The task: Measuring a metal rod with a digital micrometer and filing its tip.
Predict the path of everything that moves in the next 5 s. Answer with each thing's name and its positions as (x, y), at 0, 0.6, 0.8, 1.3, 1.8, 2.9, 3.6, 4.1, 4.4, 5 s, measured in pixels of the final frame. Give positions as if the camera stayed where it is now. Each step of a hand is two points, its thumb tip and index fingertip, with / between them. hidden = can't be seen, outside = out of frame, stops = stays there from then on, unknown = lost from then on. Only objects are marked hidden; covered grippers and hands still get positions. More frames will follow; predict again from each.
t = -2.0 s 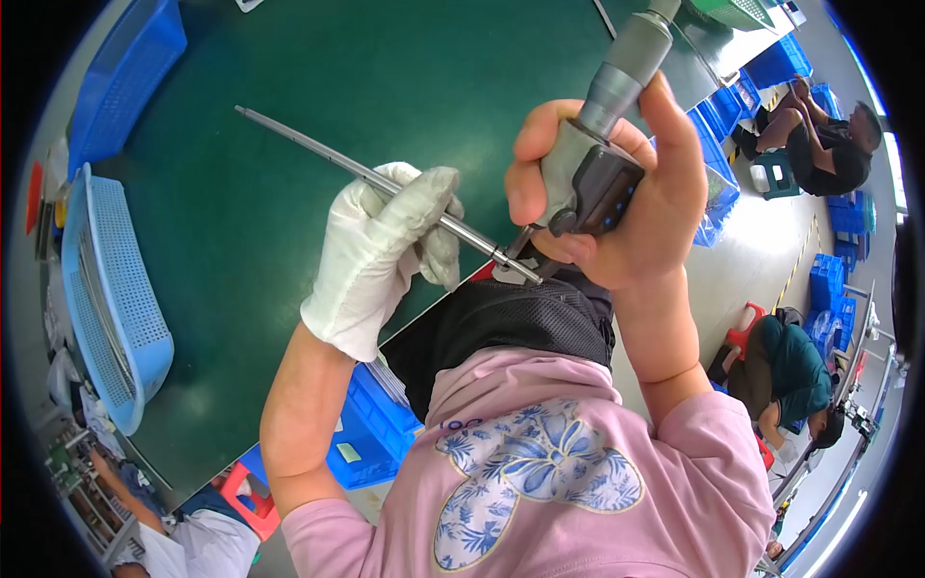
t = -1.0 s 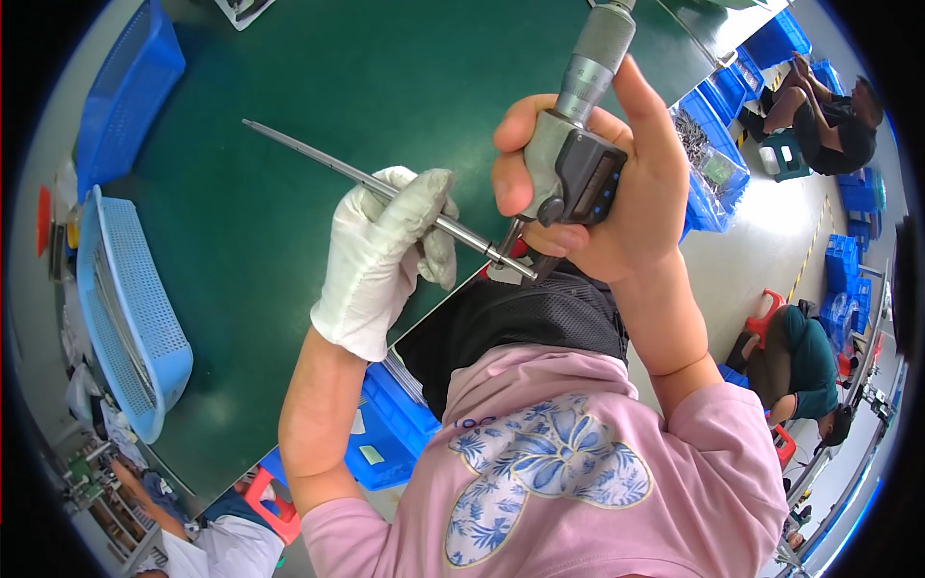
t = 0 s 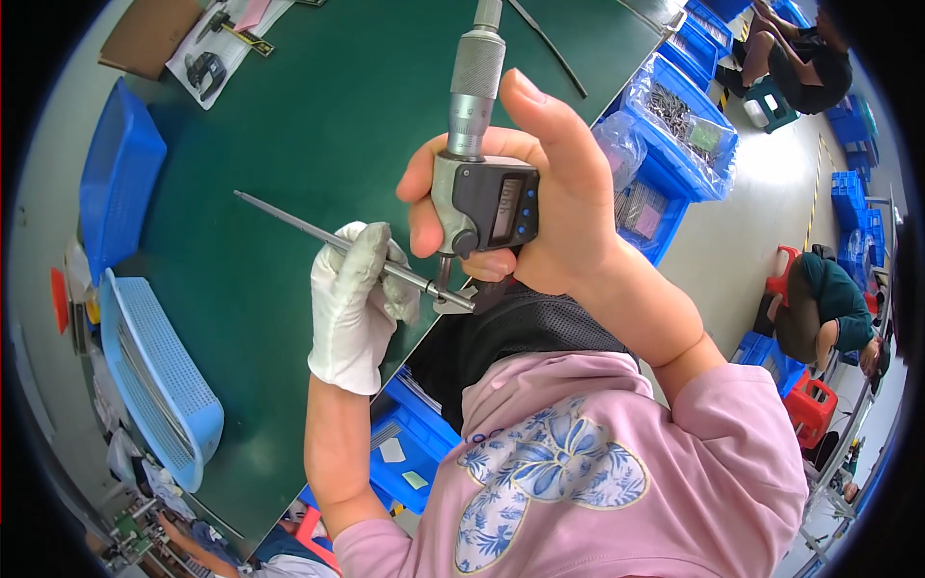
left hand: (372, 222)/(384, 251) (371, 220)/(382, 250) (375, 221)/(386, 250) (366, 221)/(382, 250) (371, 220)/(384, 246) (362, 221)/(382, 249) (368, 223)/(383, 250) (365, 225)/(381, 247) (361, 224)/(375, 250) (344, 227)/(366, 243)
right hand: (522, 57)/(399, 190) (518, 69)/(407, 181) (523, 61)/(407, 180) (513, 66)/(398, 182) (528, 72)/(407, 181) (533, 71)/(407, 192) (506, 66)/(396, 203) (514, 67)/(397, 202) (522, 71)/(399, 200) (512, 77)/(382, 204)

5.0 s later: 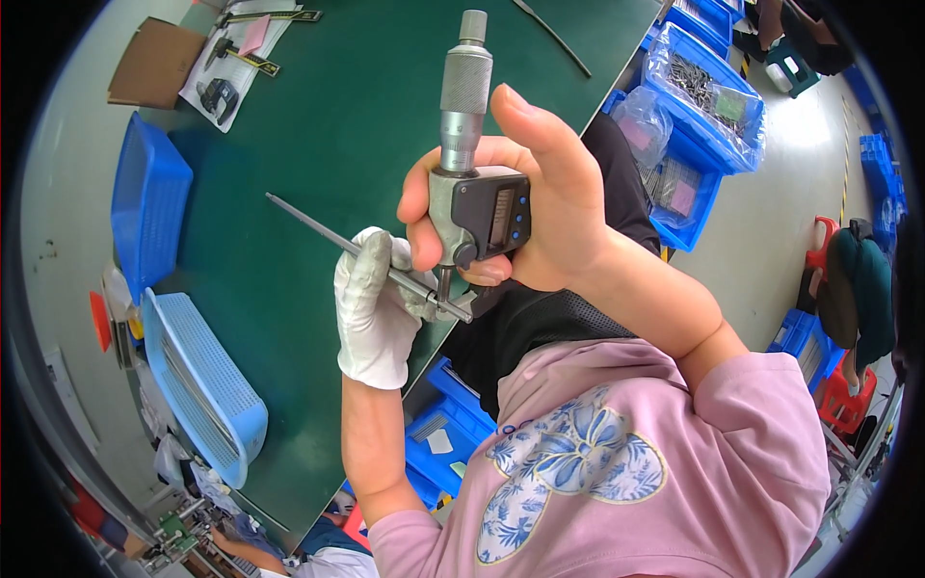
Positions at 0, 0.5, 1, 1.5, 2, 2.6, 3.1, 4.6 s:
long steel rod: (364, 256) (358, 267) (361, 252) (440, 261) (439, 279) (444, 262) (448, 266) (447, 253)
digital micrometer: (474, 197) (463, 233) (486, 255) (581, 85) (654, 125) (666, 223) (688, 210) (636, 205)
left hand: (370, 233)/(392, 247) (368, 242)/(392, 271) (386, 242)/(408, 265) (409, 401)/(395, 416) (286, 319)/(334, 273) (467, 243)/(504, 228) (489, 261)/(528, 264) (486, 254)/(517, 250)
right hand: (504, 73)/(397, 212) (514, 144)/(403, 231) (596, 111)/(462, 238) (531, 79)/(527, 66) (586, 134)/(588, 109) (584, 254)/(594, 211) (729, 90)/(610, 177) (656, 55)/(542, 202)

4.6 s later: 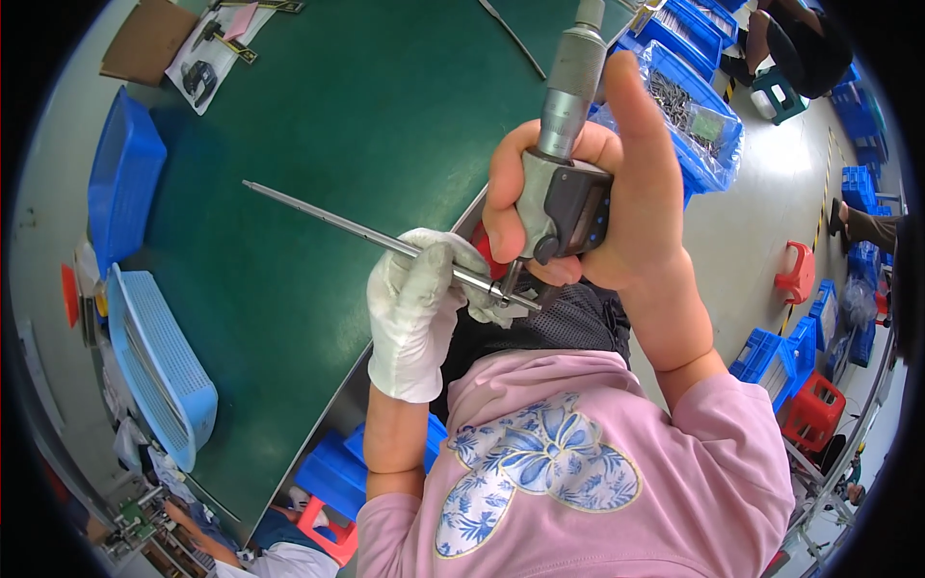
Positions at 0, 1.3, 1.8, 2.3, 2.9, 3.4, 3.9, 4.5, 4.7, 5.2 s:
long steel rod: (390, 243) (382, 247) (381, 251) (352, 251) (367, 236) (405, 204) (407, 183) (419, 199) (425, 190) (441, 184)
digital micrometer: (561, 191) (540, 192) (534, 198) (529, 140) outside outside stops
flat metal file: (510, 32) (510, 32) (510, 32) (510, 32) (510, 32) (510, 32) (510, 32) (493, 6) (585, 47) (541, 151)
left hand: (427, 246)/(461, 245) (409, 252)/(438, 246) (407, 258)/(430, 246) (383, 255)/(413, 263) (433, 226)/(470, 229) (462, 186)/(495, 185) (485, 181)/(493, 162) (507, 181)/(511, 168) (493, 175)/(499, 160) (495, 180)/(499, 163)
right hand: (610, 56)/(482, 195) (582, 67)/(454, 190) (563, 62)/(450, 203) (552, 36)/(471, 128) (354, 2)/outside (543, 183)/(560, 226) (546, 169)/(553, 187) (528, 41)/(547, 39) (619, 110)/(613, 100) (568, 240)/(558, 223)

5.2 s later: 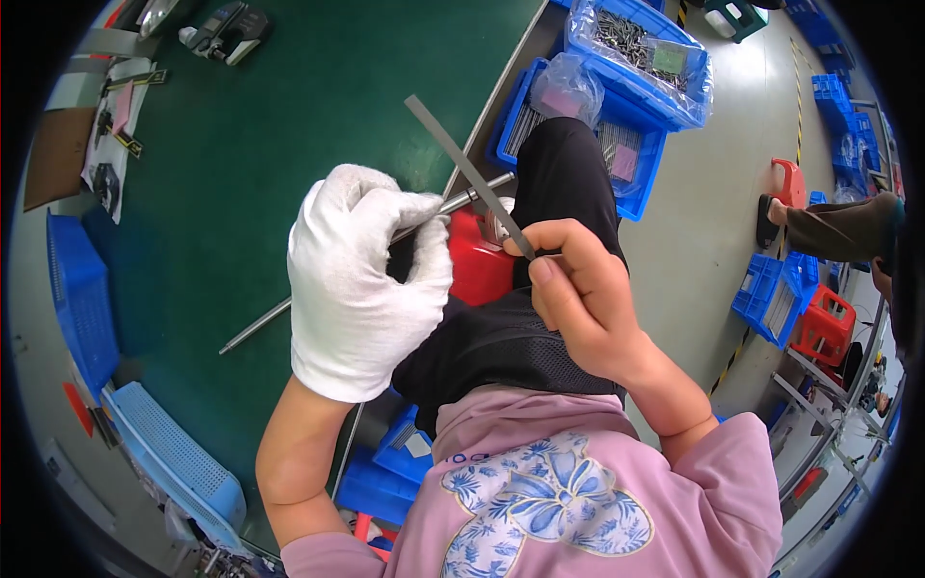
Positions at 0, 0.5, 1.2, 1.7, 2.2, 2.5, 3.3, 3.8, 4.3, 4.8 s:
flat metal file: (474, 179) (467, 164) (473, 193) (458, 164) (442, 148) (439, 146) (486, 203) (446, 141) (449, 132) (447, 145)
left hand: (427, 226)/(425, 211) (445, 218)/(447, 195) (443, 229)/(439, 208) (445, 218)/(439, 204) (443, 221)/(440, 209) (446, 219)/(445, 205) (446, 217)/(443, 193) (442, 211)/(439, 192) (445, 215)/(440, 194) (444, 208)/(443, 195)
right hand: (535, 270)/(520, 251) (509, 262)/(498, 249) (493, 274)/(502, 284) (503, 261)/(519, 273) (504, 249)/(508, 264) (497, 251)/(505, 260) (542, 287)/(513, 260) (494, 246)/(487, 231) (487, 239)/(483, 224) (518, 246)/(504, 235)

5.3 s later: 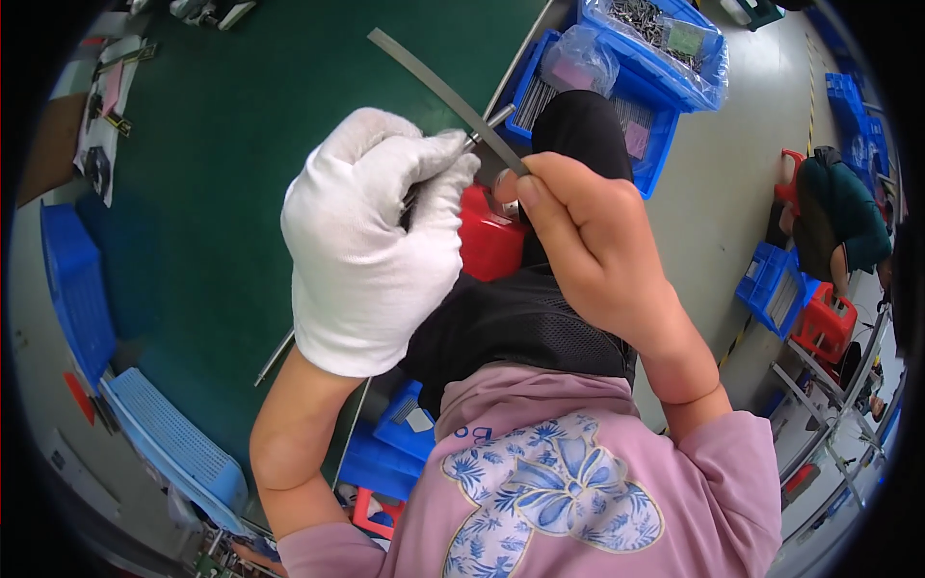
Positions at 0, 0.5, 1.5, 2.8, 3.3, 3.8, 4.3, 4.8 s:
long steel rod: (376, 238) (380, 241) (386, 238) (386, 241) (369, 235) (388, 240) (370, 284) (373, 255)
flat metal file: (460, 107) (460, 104) (480, 133) (476, 151) (682, 136) (513, 45) (552, 85) (522, 53)
left hand: (452, 169)/(447, 158) (457, 178)/(457, 169) (458, 174)/(456, 167) (454, 171)/(451, 165) (443, 161)/(439, 155) (464, 178)/(450, 170) (433, 192)/(437, 198) (429, 201)/(438, 184)
right hand: (534, 210)/(532, 213) (536, 206)/(532, 206) (540, 225)/(542, 230) (534, 210)/(511, 226) (653, 226)/(621, 238) (480, 129)/(496, 175) (494, 172)/(495, 193) (481, 131)/(475, 158)

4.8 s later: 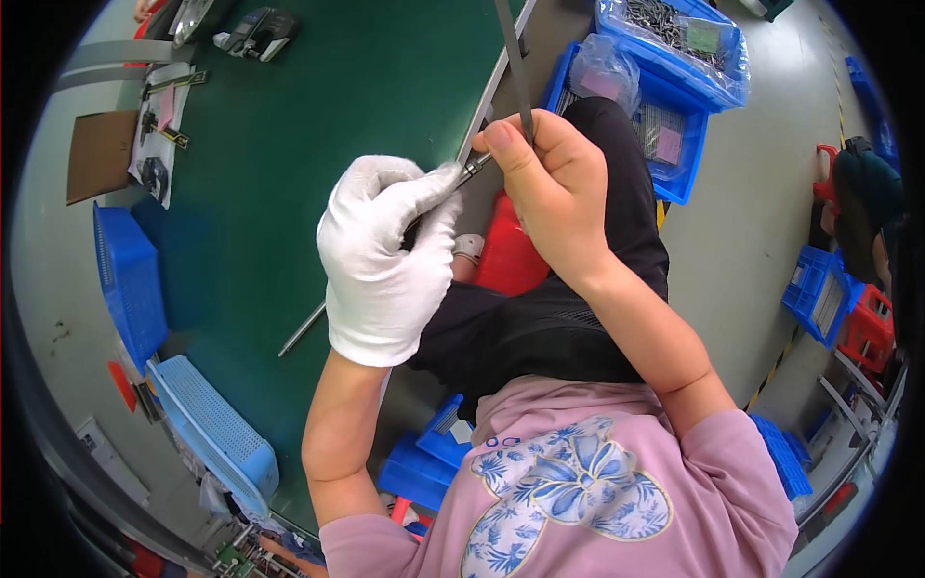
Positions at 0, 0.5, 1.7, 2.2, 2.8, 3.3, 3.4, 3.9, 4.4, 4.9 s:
long steel rod: (397, 243) (397, 241) (404, 247) (402, 252) (411, 250) (402, 245) (400, 247) (405, 273) (376, 243) (381, 235)
flat metal file: (515, 61) (493, 151) (472, 151) (493, 180) (474, 146) (557, 89) (522, 81) (508, 124) (473, 94) (477, 162)
left hand: (447, 197)/(450, 179) (460, 196)/(453, 186) (465, 192)/(450, 186) (464, 197)/(451, 194) (470, 198)/(464, 193) (464, 194)/(451, 190) (456, 203)/(446, 194) (455, 239)/(410, 170) (452, 212)/(456, 181) (440, 203)/(435, 182)
right hand: (486, 133)/(486, 158) (547, 234)/(534, 254) (535, 225)/(540, 251) (554, 251)/(561, 280) (538, 226)/(539, 254) (578, 167)/(561, 209) (559, 159)/(548, 194) (514, 225)/(518, 241) (507, 185)/(501, 205) (524, 244)/(513, 252)

